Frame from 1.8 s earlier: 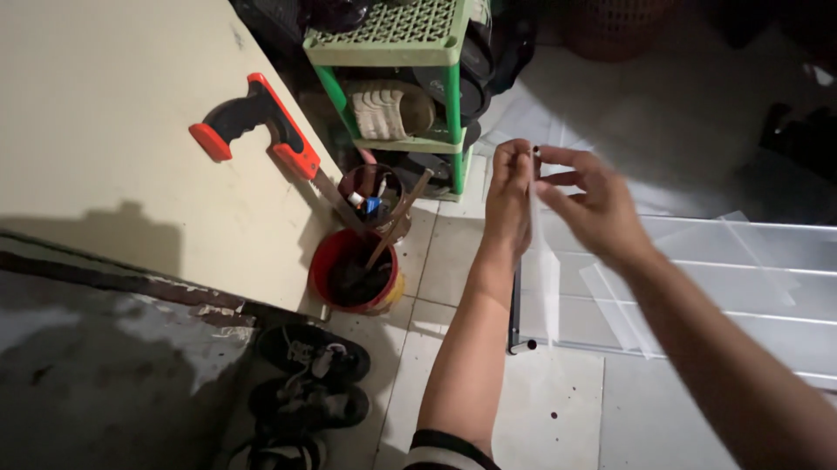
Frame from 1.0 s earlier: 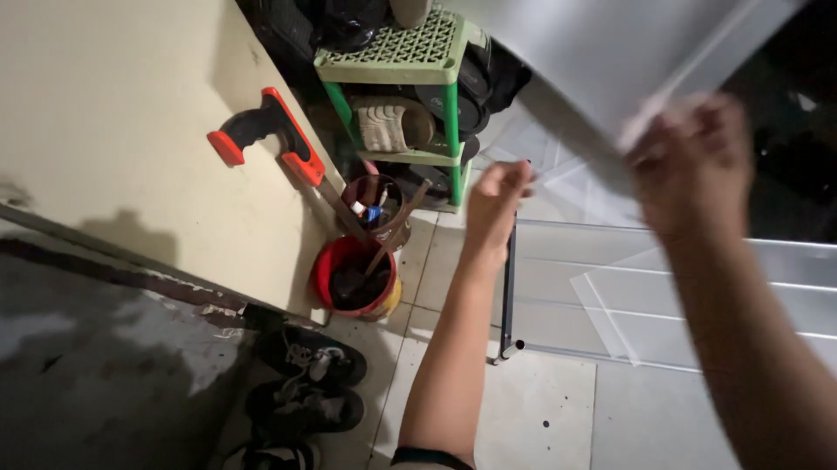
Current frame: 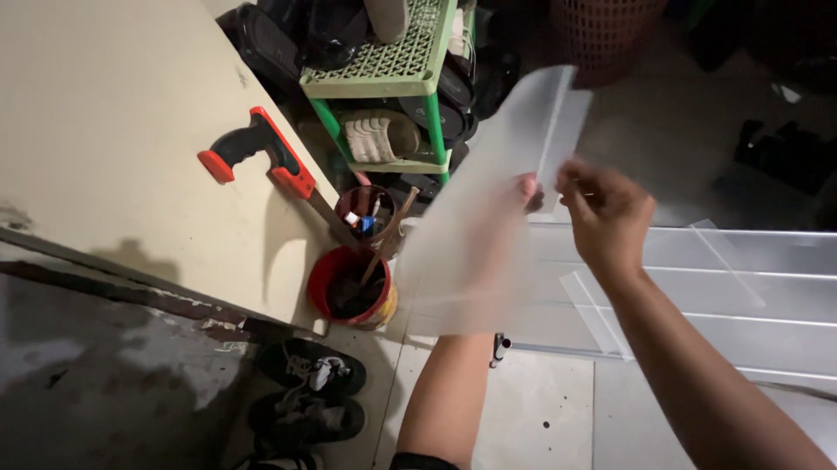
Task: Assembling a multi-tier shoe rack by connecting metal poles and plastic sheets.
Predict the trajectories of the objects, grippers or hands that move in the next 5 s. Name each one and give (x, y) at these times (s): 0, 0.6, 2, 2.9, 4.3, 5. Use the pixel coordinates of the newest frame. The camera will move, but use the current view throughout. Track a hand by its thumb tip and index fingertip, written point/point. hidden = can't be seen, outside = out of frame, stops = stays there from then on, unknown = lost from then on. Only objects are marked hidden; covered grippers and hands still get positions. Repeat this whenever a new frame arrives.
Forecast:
translucent plastic sheet: (484, 209) (462, 152) (458, 154) (707, 132) (604, 280) (620, 319)
left hand: (530, 188)/(536, 180) (521, 195)/(530, 182) (506, 205)/(512, 196) (539, 222)/(527, 141) (501, 329)/(497, 288) (493, 341)/(493, 313)
right hand: (567, 177)/(573, 160) (571, 150)/(585, 113) (568, 178)/(568, 169) (594, 168)/(587, 168) (506, 301)/(487, 298) (500, 324)/(496, 316)

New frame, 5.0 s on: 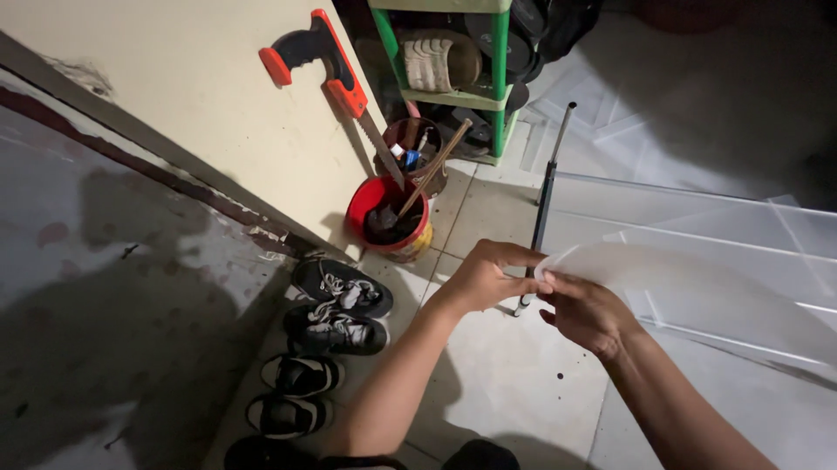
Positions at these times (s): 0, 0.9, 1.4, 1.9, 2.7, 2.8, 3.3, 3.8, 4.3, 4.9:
translucent plastic sheet: (687, 287) (636, 241) (601, 269) (604, 270) (601, 268) (590, 269) (614, 170) (471, 180) (434, 182) (420, 222)
left hand: (544, 289)/(549, 261) (534, 288)/(538, 279) (526, 291)/(519, 266) (527, 295)/(527, 277) (525, 291)/(526, 275) (524, 291)/(525, 276) (501, 267)/(523, 231) (518, 241)/(517, 220) (529, 251)/(525, 250) (521, 247)/(524, 247)
right hand: (550, 278)/(545, 272) (561, 285)/(594, 270) (592, 220)/(578, 208) (566, 207)/(562, 198) (596, 204)/(573, 193) (603, 194)/(573, 188) (677, 146)/(687, 127) (544, 253)/(547, 251) (558, 255)/(559, 239) (542, 269)/(546, 247)

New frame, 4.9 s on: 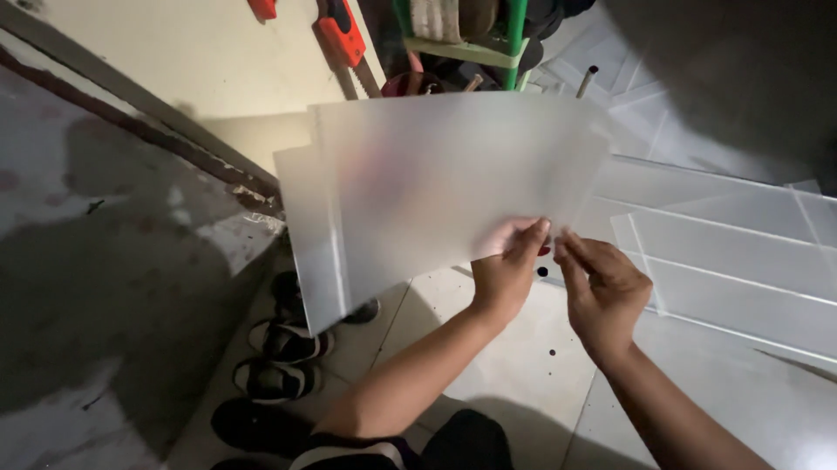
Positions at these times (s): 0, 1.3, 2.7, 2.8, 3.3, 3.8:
translucent plastic sheet: (438, 189) (510, 180) (497, 197) (506, 178) (510, 178) (499, 182)
left hand: (545, 225)/(547, 226) (550, 215)/(557, 219) (558, 234)/(560, 228) (553, 228)/(552, 227) (558, 228)/(554, 234) (564, 235)/(566, 232)
right hand: (564, 250)/(572, 227) (576, 242)/(575, 226) (580, 238)/(580, 226) (577, 241)/(580, 224) (590, 241)/(588, 229) (595, 242)/(591, 229)

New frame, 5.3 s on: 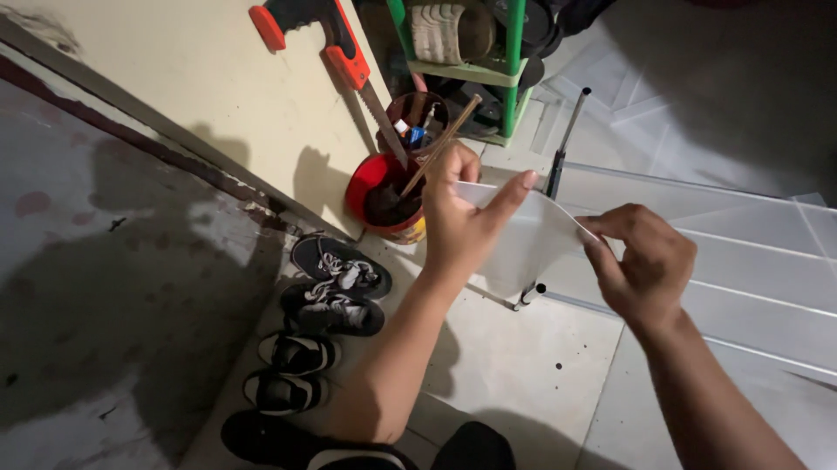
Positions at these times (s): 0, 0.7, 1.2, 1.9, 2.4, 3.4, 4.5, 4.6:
translucent plastic sheet: (523, 235) (578, 242) (551, 228) (458, 189) (460, 213) (450, 230) (465, 226) (467, 217)
left hand: (534, 178)/(475, 189) (586, 240)/(587, 183) (597, 245)/(569, 166) (532, 230)/(531, 228) (520, 261)/(511, 265) (503, 259)/(502, 266) (517, 265)/(508, 267) (523, 264)/(514, 270)
right hand: (594, 233)/(587, 219) (616, 216)/(601, 196) (604, 203)/(583, 180) (550, 250)/(553, 246) (532, 286)/(531, 286) (526, 305)/(527, 293) (524, 303)/(538, 293) (529, 301)/(536, 297)

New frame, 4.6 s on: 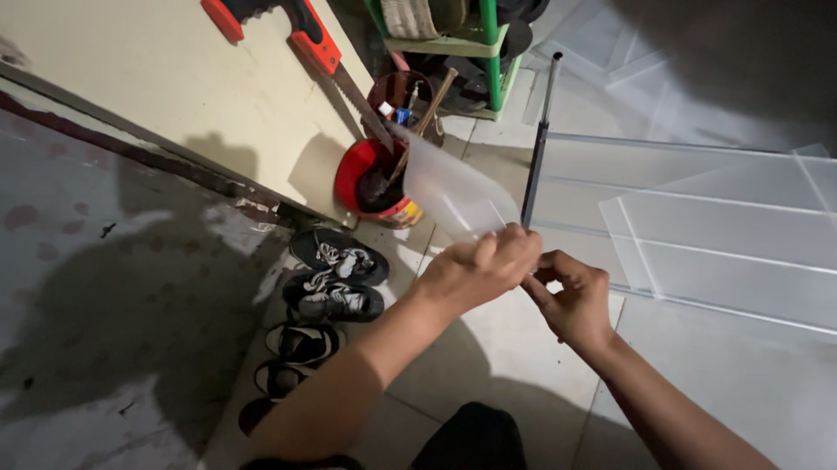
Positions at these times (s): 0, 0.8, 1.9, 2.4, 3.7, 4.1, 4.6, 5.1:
translucent plastic sheet: (455, 196) (506, 179) (501, 189) (514, 195) (483, 179) (488, 185) (479, 166) (463, 166)
left hand: (514, 240)/(506, 247) (504, 229)/(508, 215) (516, 242)/(511, 233) (521, 239)/(514, 233) (522, 232)/(522, 229) (517, 225)/(518, 221) (517, 230)/(517, 225) (525, 234)/(525, 231)
right hand: (526, 278)/(533, 272) (560, 224)/(557, 206) (553, 222)/(543, 226) (557, 223)/(548, 222) (547, 240)/(553, 228) (547, 242)/(555, 223) (544, 239)/(549, 223) (547, 225)/(543, 228)

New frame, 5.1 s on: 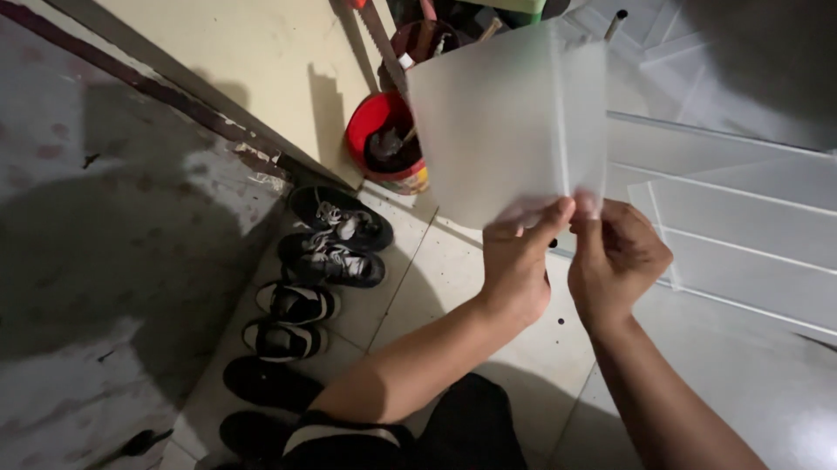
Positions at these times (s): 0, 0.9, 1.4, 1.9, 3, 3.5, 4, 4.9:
translucent plastic sheet: (504, 128) (507, 132) (486, 136) (495, 160) (475, 179) (487, 153) (515, 185) (597, 147)
left hand: (564, 211)/(564, 208) (543, 210)/(547, 207) (542, 213)/(536, 214) (538, 234)/(535, 234) (540, 258)/(541, 234) (540, 263)/(546, 251) (588, 275)/(523, 206) (571, 278)/(578, 225)
right hand: (586, 205)/(580, 208) (571, 212)/(580, 193) (564, 209)/(572, 201) (567, 240)/(569, 230) (552, 267)/(568, 256) (569, 250)/(578, 247) (575, 250)/(567, 220) (554, 276)/(577, 237)

